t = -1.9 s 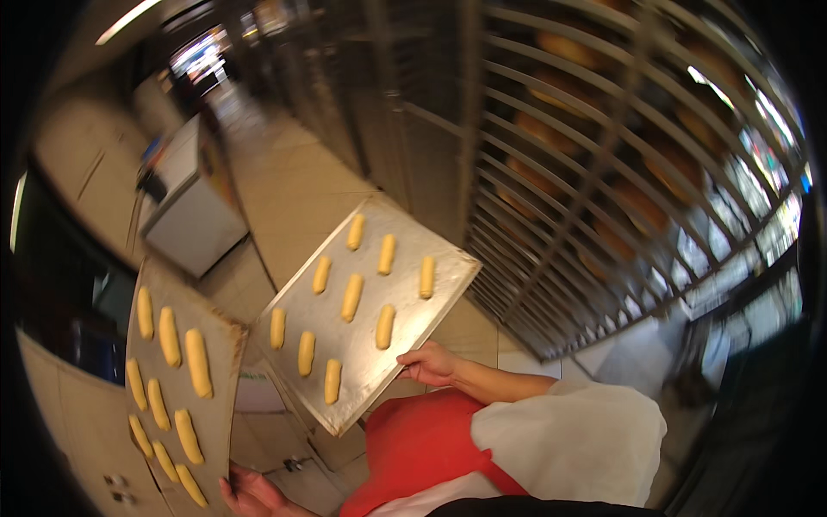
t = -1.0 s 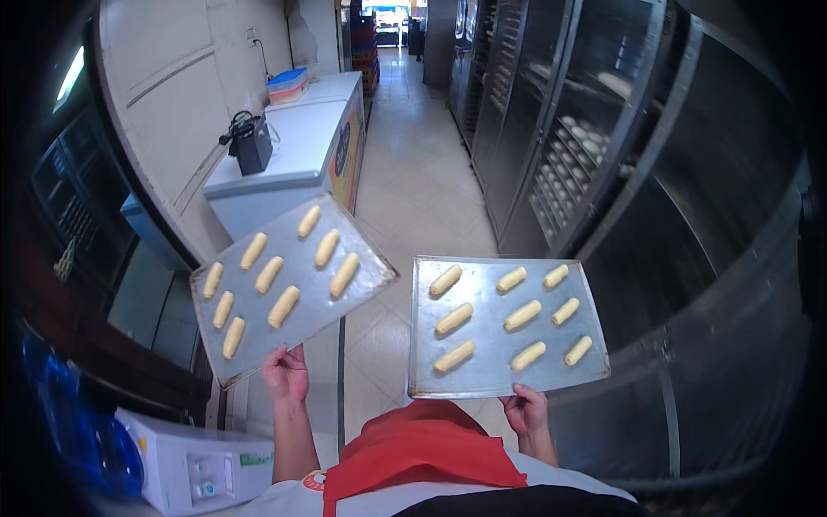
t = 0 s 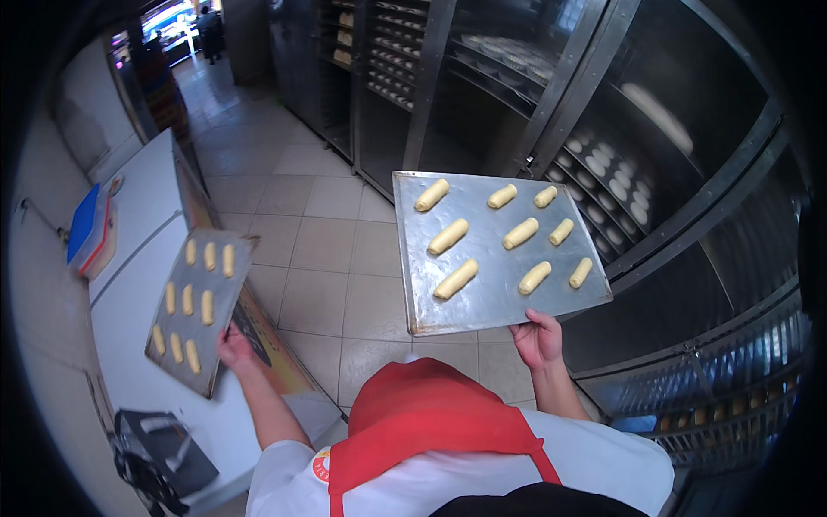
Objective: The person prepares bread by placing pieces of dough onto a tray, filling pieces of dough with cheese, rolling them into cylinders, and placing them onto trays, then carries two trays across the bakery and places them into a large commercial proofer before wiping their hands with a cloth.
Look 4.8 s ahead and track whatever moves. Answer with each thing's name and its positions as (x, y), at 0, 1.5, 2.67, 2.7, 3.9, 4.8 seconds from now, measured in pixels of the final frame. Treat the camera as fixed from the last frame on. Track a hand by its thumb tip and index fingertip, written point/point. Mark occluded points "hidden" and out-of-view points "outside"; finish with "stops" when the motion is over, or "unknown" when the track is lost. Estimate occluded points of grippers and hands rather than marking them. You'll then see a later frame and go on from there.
metal baking tray with nine dough rolls: (498, 248) (533, 289) (547, 260) (548, 260) (450, 85) hidden
metal baking tray with nine dough rolls and browned edges: (194, 305) (168, 235) stops
steel-framed glass proofer door: (498, 90) (444, 108) (445, 85) (445, 83) (337, 46) (281, 47)
left hand: (219, 328)/(219, 317) (485, 164)/(478, 169) (485, 124)/(469, 114) (492, 124)/(472, 104) (298, 110)/(288, 98) (247, 230)/(244, 232)
right hand: (532, 311)/(524, 284) (483, 330)/(506, 332) (509, 305)/(531, 303) (510, 305)/(531, 302) (413, 94)/(428, 85) (299, 201)/(294, 208)

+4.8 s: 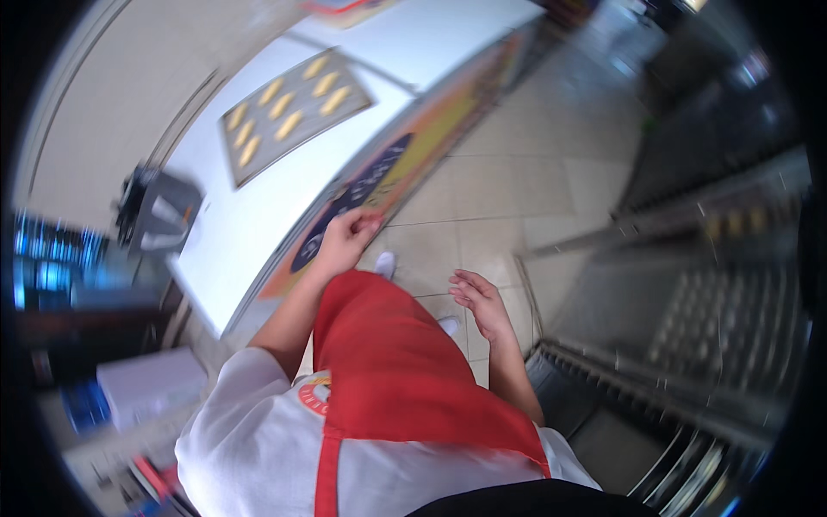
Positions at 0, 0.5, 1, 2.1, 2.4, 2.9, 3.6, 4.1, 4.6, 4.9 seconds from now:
metal baking tray with nine dough rolls and browned edges: (291, 111) (281, 106) (304, 123) outside outside outside outside hidden hidden hidden
steel-framed glass proofer door: (691, 310) (691, 310) (691, 310) (691, 310) (760, 267) (746, 261) (767, 270) (654, 467) (637, 462) outside
left hand: (376, 227)/(378, 218) (233, 178)/(221, 177) (243, 164)/(250, 162) (699, 200)/(704, 171) (652, 209)/(657, 203) (620, 224)/(623, 222) (522, 318)/(532, 317) (519, 474)/(523, 474) (553, 499)/(556, 496) (541, 496)/(547, 494)
right hand: (463, 282)/(457, 272) (377, 99)/(389, 97) (403, 147)/(403, 147) outside outside outside (585, 474)/(591, 473) (329, 481)/(328, 483) (312, 469)/(315, 470) outside

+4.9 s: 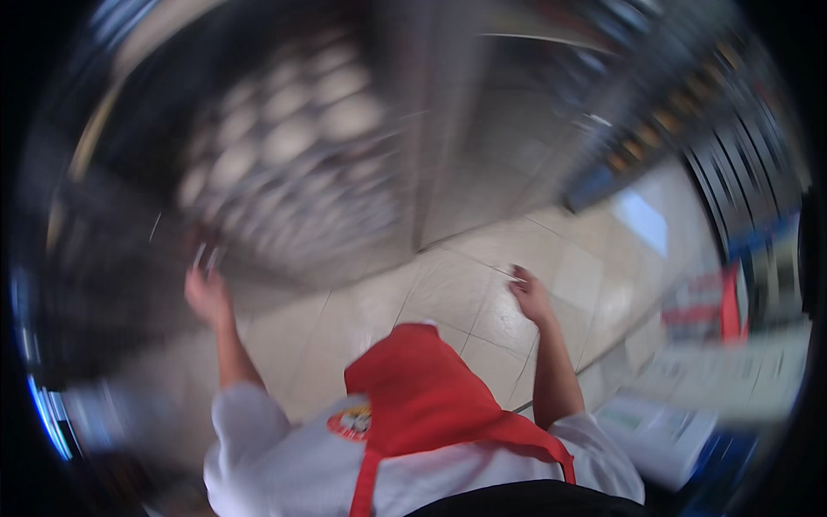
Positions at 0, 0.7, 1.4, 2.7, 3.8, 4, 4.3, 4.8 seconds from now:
steel deck oven door with window and bar handle: hidden (728, 148) (728, 148) (728, 148) (723, 154) (718, 156) (725, 162) (736, 179)
left hand: (209, 276)/(202, 274) (667, 257)/(664, 279) (716, 239)/(716, 246) (716, 141)/(715, 138) (687, 137)/(684, 137) (684, 140)/(681, 139) (692, 145)/(689, 143) (727, 203)/(725, 203)
right hand: (504, 285)/(509, 268) (655, 276)/(664, 267) (749, 237)/(748, 233) (742, 146)/(740, 146) (725, 163)/(724, 163) (714, 169)/(714, 169) (711, 169)/(710, 169) (738, 243)/(735, 246)

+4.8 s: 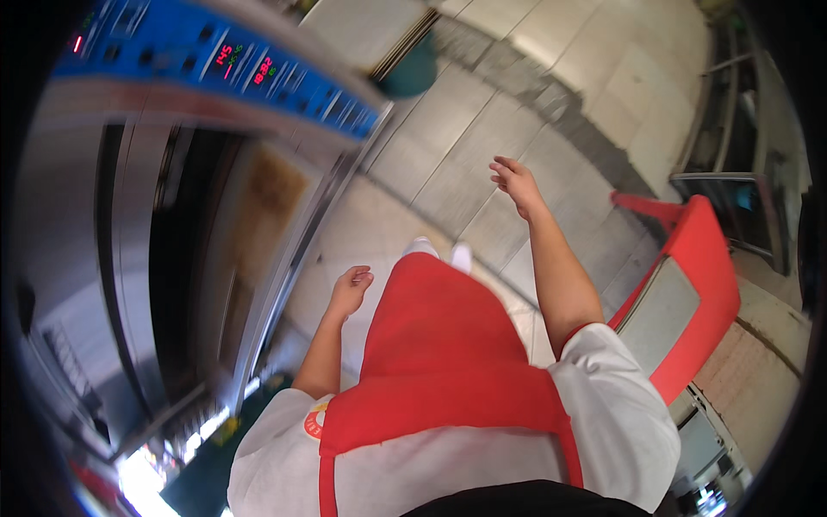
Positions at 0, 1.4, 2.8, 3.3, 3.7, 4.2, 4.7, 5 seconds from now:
left hand: (372, 275)/(369, 270) (484, 7)/(486, 15) unknown
right hand: (495, 166)/(494, 158) outside unknown

